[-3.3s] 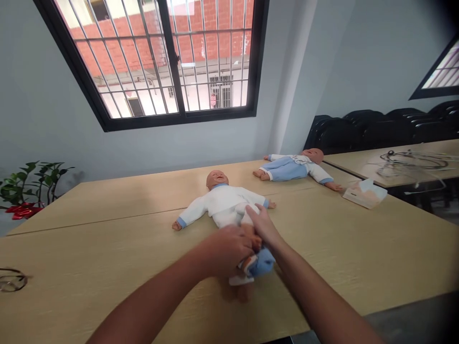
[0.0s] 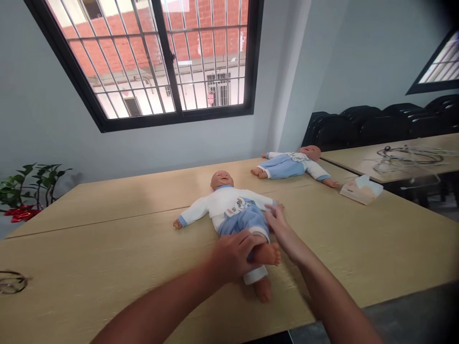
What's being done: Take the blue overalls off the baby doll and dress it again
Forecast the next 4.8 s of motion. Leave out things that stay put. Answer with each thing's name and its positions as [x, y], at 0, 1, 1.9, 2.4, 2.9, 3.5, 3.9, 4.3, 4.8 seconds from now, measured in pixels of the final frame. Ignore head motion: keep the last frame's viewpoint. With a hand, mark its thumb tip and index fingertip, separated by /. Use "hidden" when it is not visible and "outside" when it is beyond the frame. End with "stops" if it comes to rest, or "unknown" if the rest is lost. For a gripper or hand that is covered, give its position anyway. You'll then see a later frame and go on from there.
baby doll in white top: [234, 210] [235, 218] [233, 221] [233, 222] [233, 222] [236, 228] [233, 226] [232, 221] [221, 221]
blue overalls: [242, 223] [247, 235] [246, 238] [246, 235] [247, 227] [248, 230] [243, 239] [238, 235] [216, 235]
left hand: [265, 256]/[263, 242] [207, 212]/[209, 221] [218, 231]/[221, 234] [211, 218]/[216, 223] [224, 230]/[226, 230] [221, 219]/[219, 219] [234, 269]/[230, 256] [213, 260]/[206, 238] [223, 305]/[206, 269]
right hand: [265, 210]/[262, 205] [304, 272]/[300, 266] [263, 301]/[264, 282] [281, 281]/[282, 270] [289, 236]/[290, 244] [291, 298]/[300, 288] [220, 328]/[227, 331] [230, 317]/[230, 315] [236, 245]/[232, 232]

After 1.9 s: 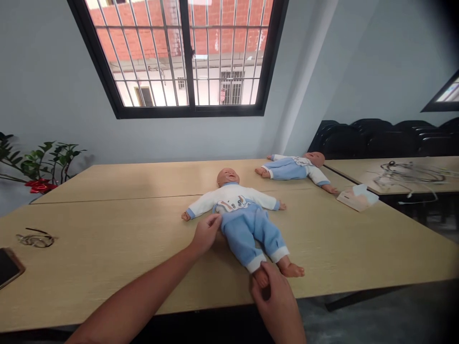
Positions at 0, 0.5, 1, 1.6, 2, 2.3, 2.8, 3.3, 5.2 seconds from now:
baby doll in white top: [237, 210] [237, 210] [238, 208] [241, 211] [237, 213] [236, 210] [226, 209] [221, 208] [221, 212]
blue overalls: [247, 226] [247, 223] [248, 217] [248, 220] [245, 224] [240, 222] [221, 220] [213, 219] [216, 222]
left hand: [223, 217]/[224, 221] [217, 205]/[221, 211] [227, 217]/[229, 218] [225, 208]/[223, 209] [235, 247]/[232, 238] [217, 239]/[211, 223] [222, 274]/[210, 245] [197, 279]/[196, 266] [216, 291]/[210, 283]
right hand: [256, 277]/[259, 262] [274, 260]/[275, 254] [286, 223]/[286, 231] [281, 266]/[289, 262] [219, 291]/[225, 291] [228, 282]/[229, 280] [238, 230]/[234, 220] [237, 220]/[238, 221] [223, 245]/[213, 246]

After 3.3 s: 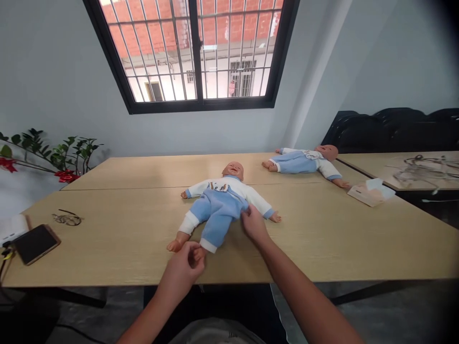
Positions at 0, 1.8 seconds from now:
left hand: [201, 259]/[201, 248] [217, 268]/[213, 261]
right hand: [241, 210]/[242, 211] [225, 229]/[216, 231]

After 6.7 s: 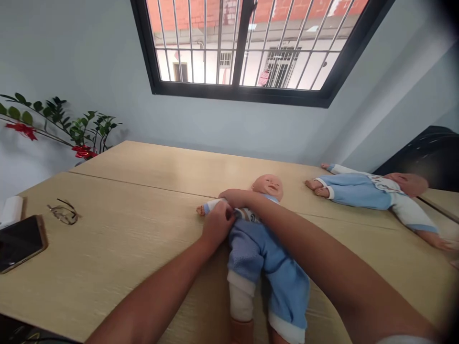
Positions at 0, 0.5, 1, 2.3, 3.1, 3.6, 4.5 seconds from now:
baby doll in white top: [260, 234] [261, 239] [275, 248] [268, 250] [266, 247] [257, 238] [252, 244]
blue overalls: [263, 256] [265, 262] [276, 266] [269, 270] [269, 270] [261, 264] [248, 268]
left hand: [232, 213]/[230, 213] [236, 213]/[234, 216] [249, 219]/[250, 225] [235, 213]/[229, 214] [252, 231]/[234, 241] [242, 233]/[225, 237] [206, 207]/[198, 215]
right hand: [228, 207]/[220, 204] [250, 197]/[238, 175] [276, 208]/[254, 202] [248, 213]/[246, 209] [244, 201]/[250, 216] [232, 196]/[242, 200] [246, 212]/[245, 218]

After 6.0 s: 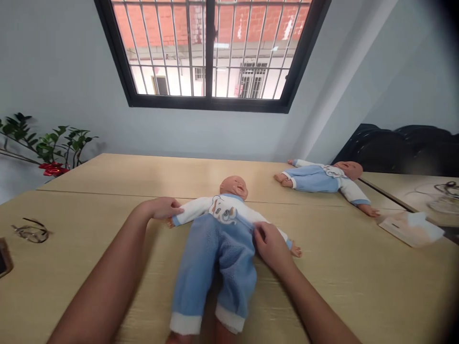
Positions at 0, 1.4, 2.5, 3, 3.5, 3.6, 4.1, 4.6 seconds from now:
baby doll in white top: hidden [231, 226] [226, 232] [230, 231] [240, 240] [244, 241] [241, 235] [244, 237]
blue overalls: [218, 251] [227, 251] [226, 255] [227, 254] [228, 271] [229, 272] [224, 259] [225, 262]
right hand: [254, 230]/[252, 234] [268, 208]/[277, 187] [256, 208]/[251, 212] [258, 214]/[259, 221] [266, 206]/[260, 211] [265, 206]/[257, 209] [257, 218]/[258, 224] [256, 219]/[260, 221]

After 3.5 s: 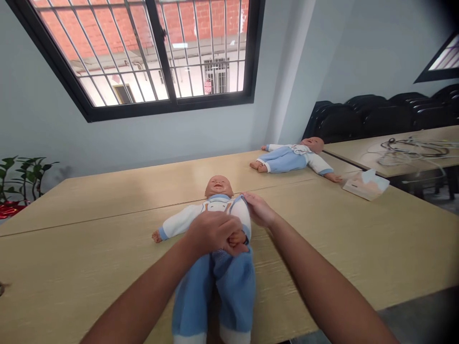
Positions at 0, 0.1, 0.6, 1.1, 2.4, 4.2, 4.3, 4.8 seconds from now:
baby doll in white top: [217, 233] [220, 234] [215, 228] [218, 229] [219, 232] [220, 230] [219, 230] [216, 222]
blue overalls: [215, 266] [216, 266] [211, 255] [213, 258] [214, 260] [218, 259] [217, 259] [221, 243]
left hand: [247, 243]/[234, 232] [242, 237]/[233, 227] [205, 189]/[200, 192] [216, 196]/[210, 197] [229, 215]/[226, 213] [255, 236]/[263, 234] [255, 232]/[259, 232] [239, 213]/[243, 212]
right hand: [241, 194]/[237, 200] [240, 195]/[234, 199] [235, 207]/[239, 213] [236, 208]/[240, 209] [238, 201]/[236, 200] unknown

